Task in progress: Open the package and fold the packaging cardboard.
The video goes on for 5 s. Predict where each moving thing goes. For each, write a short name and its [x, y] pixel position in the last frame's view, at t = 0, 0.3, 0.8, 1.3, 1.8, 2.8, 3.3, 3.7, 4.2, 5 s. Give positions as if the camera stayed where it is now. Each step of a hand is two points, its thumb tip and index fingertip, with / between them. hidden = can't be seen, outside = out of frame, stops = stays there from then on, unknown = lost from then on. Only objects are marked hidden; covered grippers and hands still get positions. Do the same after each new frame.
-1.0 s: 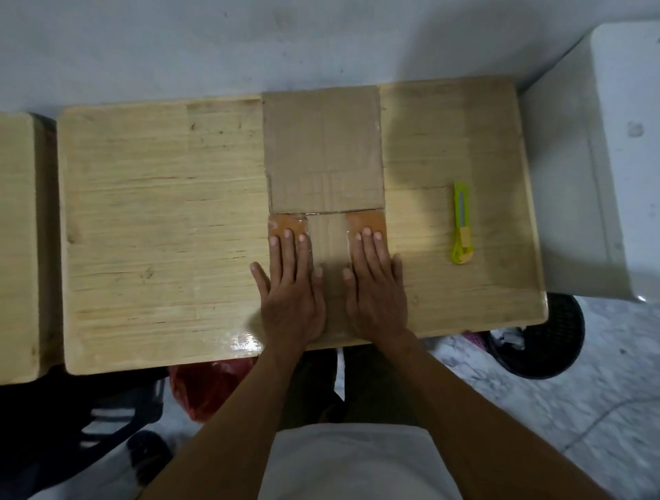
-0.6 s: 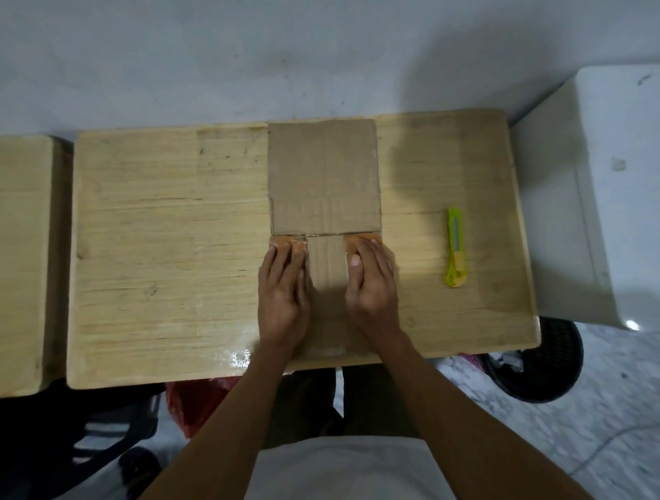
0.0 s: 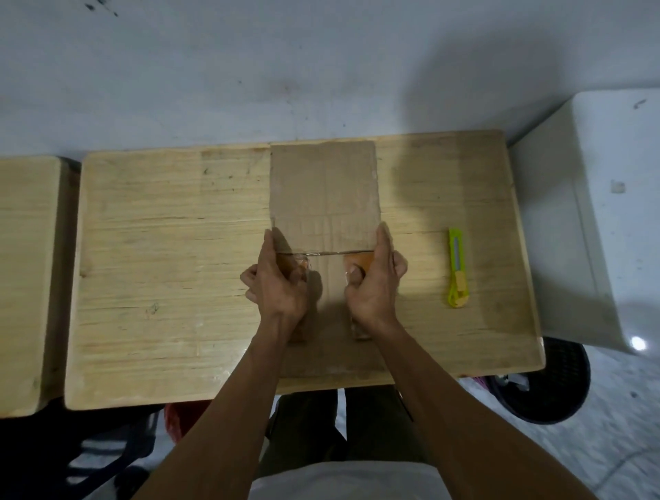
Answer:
brown cardboard packaging with orange tape: [327, 258] [327, 257] [328, 258] [336, 306] [344, 328] [336, 307] [336, 304] [337, 303] [336, 310] [357, 321]
left hand: [294, 270]/[264, 232] [301, 266]/[263, 232] [271, 236]/[279, 249] [281, 231]/[301, 254] [311, 281]/[301, 255] [320, 279]/[302, 245] [320, 284]/[301, 250] [322, 284]/[304, 251] [314, 294]/[297, 265] [322, 301]/[315, 267]
right hand: [354, 269]/[385, 227] [355, 272]/[386, 224] [349, 238]/[396, 213] [396, 229]/[381, 222] [358, 282]/[369, 247] [355, 283]/[371, 249] [353, 283]/[371, 248] [350, 281]/[369, 247] [364, 289]/[387, 259] [392, 286]/[423, 254]

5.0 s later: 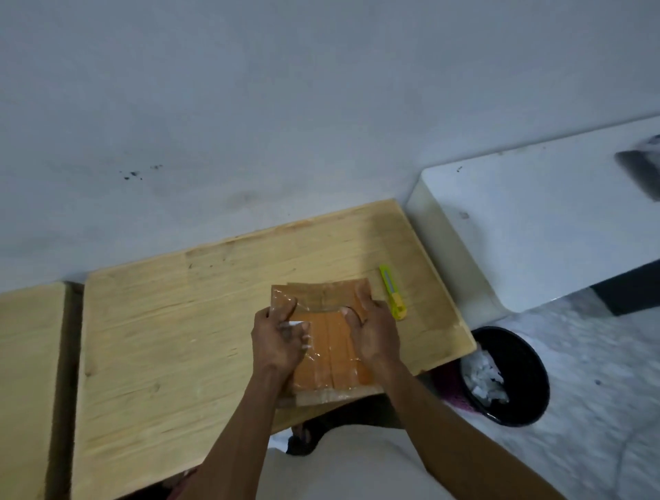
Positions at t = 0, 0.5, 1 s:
brown cardboard packaging with orange tape: [328, 340] [418, 349] [595, 446]
left hand: [300, 333]/[289, 310] [411, 330]/[395, 298] [578, 409]/[565, 377]
right hand: [345, 306]/[360, 281] [449, 321]/[470, 301] [641, 428]/[654, 411]

